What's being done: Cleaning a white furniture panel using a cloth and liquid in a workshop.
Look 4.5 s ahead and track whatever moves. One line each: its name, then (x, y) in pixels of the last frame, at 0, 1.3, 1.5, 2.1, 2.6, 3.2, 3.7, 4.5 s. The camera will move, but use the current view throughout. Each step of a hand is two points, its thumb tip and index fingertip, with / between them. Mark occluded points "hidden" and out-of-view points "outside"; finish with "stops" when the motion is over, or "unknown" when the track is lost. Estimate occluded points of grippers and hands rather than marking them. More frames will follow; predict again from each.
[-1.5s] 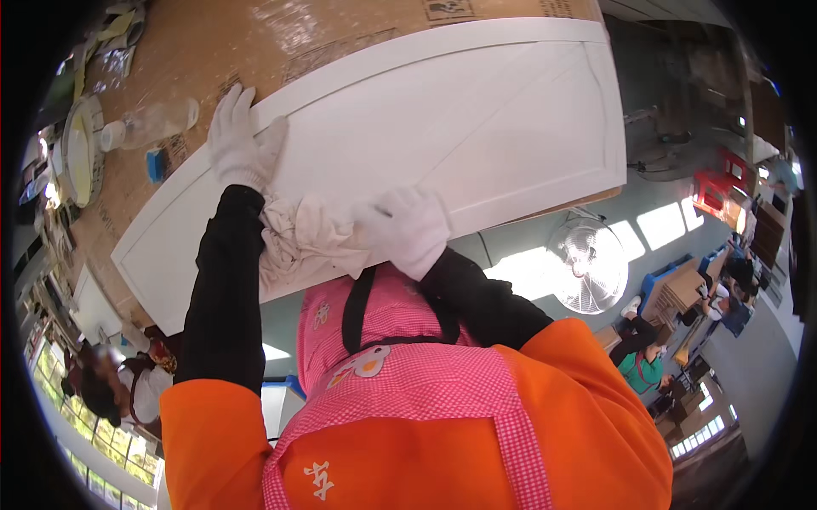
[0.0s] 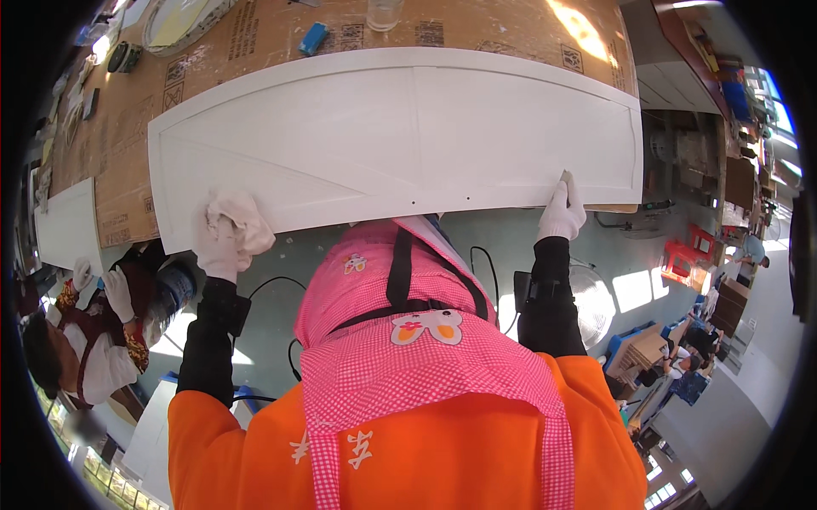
off-white cleaning cloth: (243, 222) (324, 162) (348, 174) (284, 154) (396, 167) (395, 173) (306, 130) (480, 177)
clear plastic bottle with white cap: (383, 13) (383, 13) (383, 13) (383, 13) (383, 13) (383, 13) (383, 13) (407, 169)
left hand: (234, 213)/(222, 195) (363, 174)/(352, 137) (366, 184)/(370, 148) (255, 138)/(272, 128) (218, 200)/(224, 192) (223, 198)/(225, 195) (224, 135)/(225, 128) (401, 141)/(420, 143)
right hand: (564, 180)/(570, 173) (510, 186)/(515, 177) (513, 183)/(518, 175) (421, 95)/(431, 61) (374, 175)/(372, 161) (367, 175)/(370, 167) (270, 140)/(271, 127) (431, 187)/(433, 176)

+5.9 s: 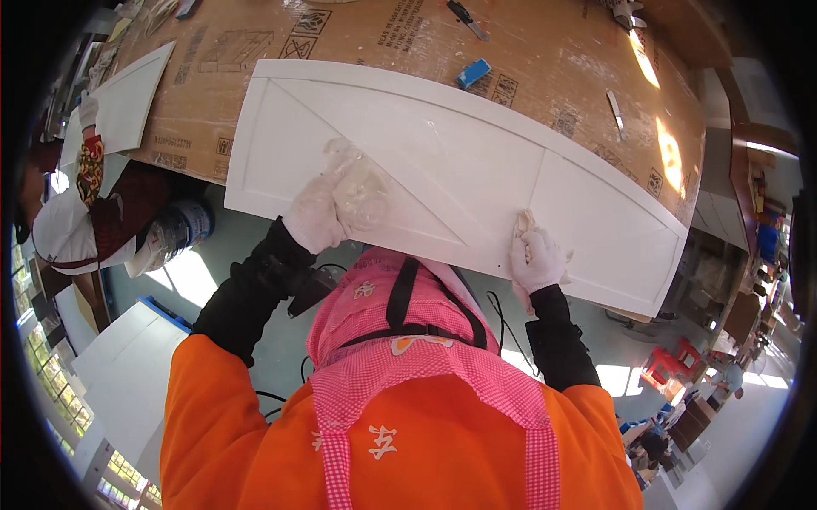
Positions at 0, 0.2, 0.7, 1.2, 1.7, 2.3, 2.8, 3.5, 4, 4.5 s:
off-white cleaning cloth: (526, 245) (525, 243) (524, 243) (538, 241) (546, 226) (544, 228) (534, 239) stops
clear plastic bottle with white cap: (357, 189) (419, 244) (435, 246) (460, 234) (507, 276) (506, 253) (495, 255) (484, 249) (482, 310) (470, 248)
left hand: (368, 189)/(381, 188) (419, 222)/(435, 231) (442, 238)/(457, 243) (464, 231)/(484, 239) (517, 260)/(529, 268) (519, 248)/(524, 261) (507, 252)/(510, 254) (490, 250)/(498, 251) (473, 322)/(502, 292) (490, 250)/(492, 252)
right hand: (518, 242)/(524, 242) (518, 240)/(523, 241) (522, 238)/(525, 238) (545, 223)/(547, 225) (546, 224)/(548, 224) (551, 225)/(551, 224) (549, 223)/(550, 224) (546, 223)/(549, 222) stops

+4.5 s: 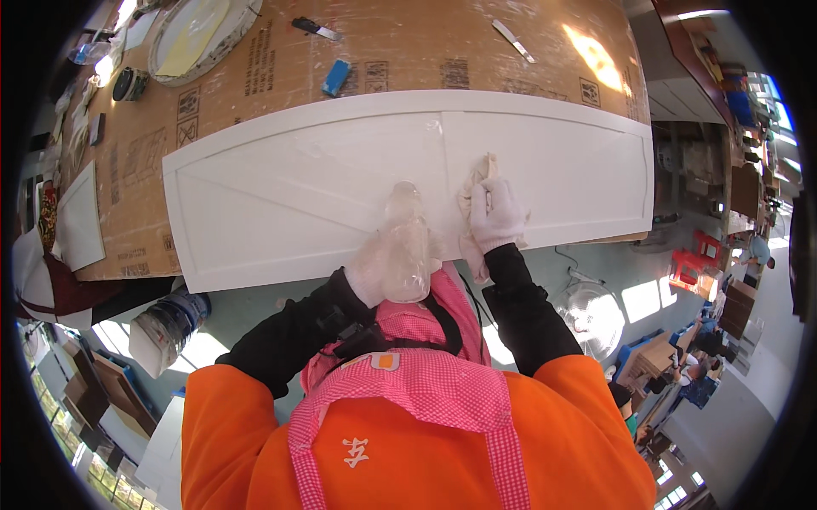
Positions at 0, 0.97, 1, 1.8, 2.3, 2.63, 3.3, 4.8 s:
off-white cleaning cloth: (476, 207) (487, 179) (486, 180) (533, 229) (474, 221) (476, 147) (472, 205) (419, 145)
clear plastic bottle with white cap: (406, 244) (470, 228) (465, 232) (434, 293) (364, 256) (142, 213) (132, 226) (126, 221)
left hand: (421, 240)/(429, 239) (470, 210)/(485, 219) (467, 216)/(483, 225) (450, 266)/(446, 276) (387, 280)/(381, 252) (146, 209)/(138, 205) (152, 217)/(149, 217) (172, 221)/(157, 209)
right hand: (476, 187)/(481, 188) (482, 188)/(485, 188) (482, 188)/(484, 188) (572, 194)/(565, 192) (459, 212)/(466, 201) (447, 119)/(454, 114) (444, 196)/(447, 183) (395, 139)/(397, 128)

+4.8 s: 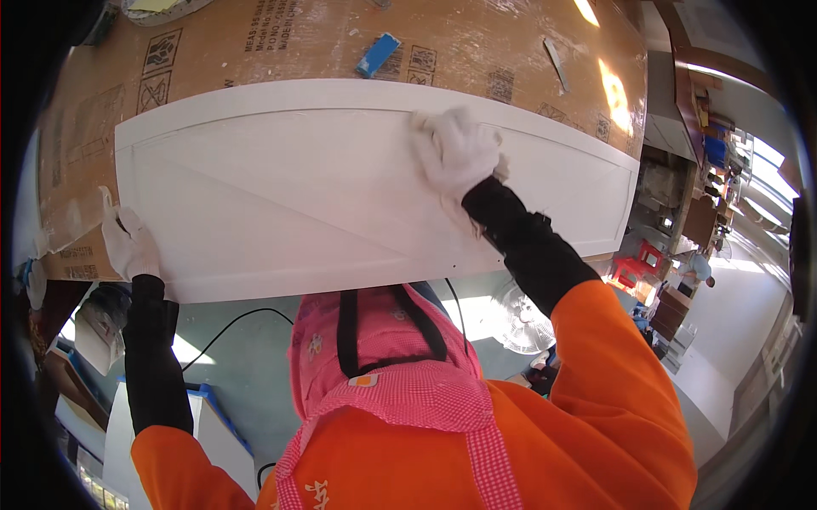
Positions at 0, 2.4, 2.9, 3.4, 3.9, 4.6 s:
off-white cleaning cloth: (449, 156) (197, 94) (229, 125) (339, 114) (422, 116) (319, 127)
left hand: (123, 209)/(104, 193) (136, 199)/(132, 196) (134, 197)/(128, 194) (131, 204)/(126, 200) (129, 209)/(124, 205) (128, 204)/(122, 198)
right hand: (423, 142)/(428, 130) (157, 159)/(152, 145) (194, 128)/(191, 118) (303, 131)/(301, 121) (397, 126)/(397, 117) (280, 151)/(275, 143)

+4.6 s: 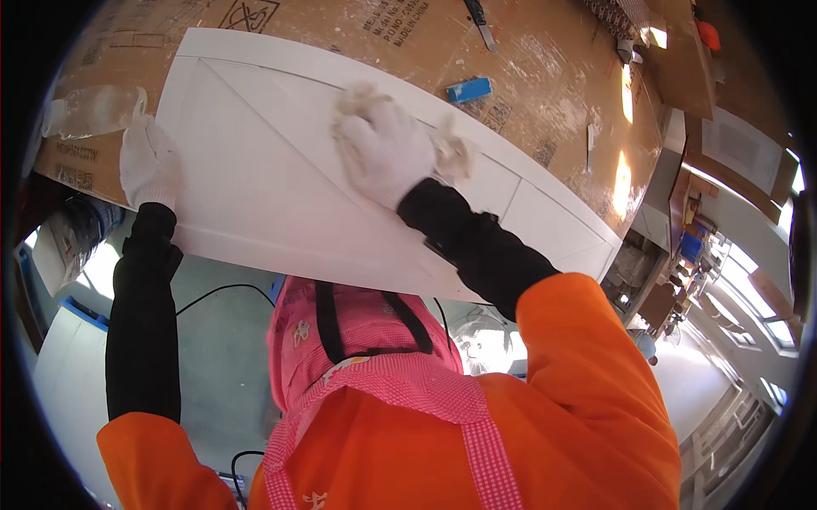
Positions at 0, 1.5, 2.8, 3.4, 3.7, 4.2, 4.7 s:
off-white cleaning cloth: (393, 133) (286, 138) (276, 63) (257, 84) (268, 68) (256, 62) (245, 58)
left hand: (154, 125)/(149, 116) (163, 122)/(158, 114) (169, 118)/(165, 114) (171, 125)/(165, 121) (175, 118)/(171, 115) (162, 124)/(159, 117) (159, 115)/(162, 106)
right hand: (346, 139)/(347, 129) (246, 169)/(242, 141) (206, 63)/(218, 45) (223, 81)/(223, 72) (216, 46)/(223, 39) (203, 37)/(222, 26) (184, 20)/(203, 12)

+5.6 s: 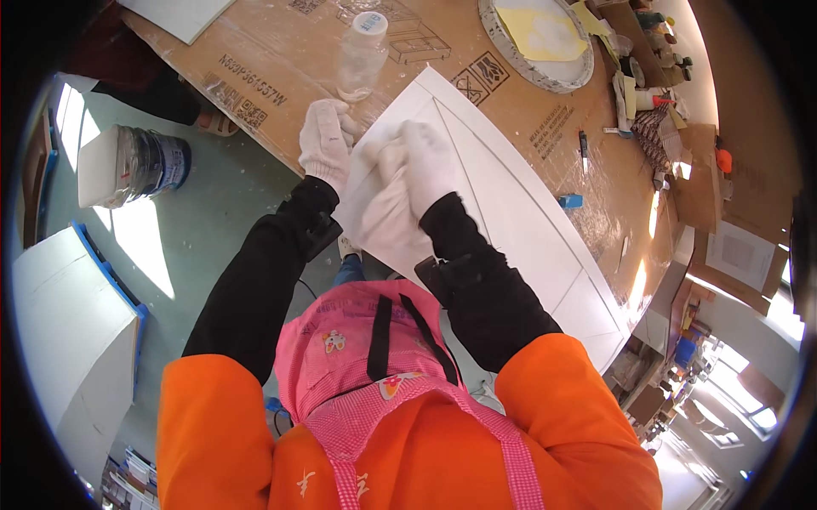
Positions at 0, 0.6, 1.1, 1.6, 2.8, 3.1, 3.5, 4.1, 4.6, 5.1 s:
off-white cleaning cloth: (391, 198) (390, 123) (420, 113) (437, 104) (419, 116) (509, 212) (419, 117) (429, 170) (398, 197) (383, 195)
left hand: (323, 104)/(339, 106) (279, 88)/(275, 87) (303, 85)/(296, 86) (304, 88)/(297, 86) (302, 87)/(295, 86) (296, 93)/(288, 91) stops
right hand: (407, 122)/(397, 135) (393, 119)/(409, 101) (412, 77)/(423, 76) (422, 87)/(439, 76) (433, 72)/(445, 73) (522, 187)/(526, 191) (419, 93)/(429, 98) (423, 148)/(435, 142) (385, 194)/(384, 170) (363, 182)/(369, 169)

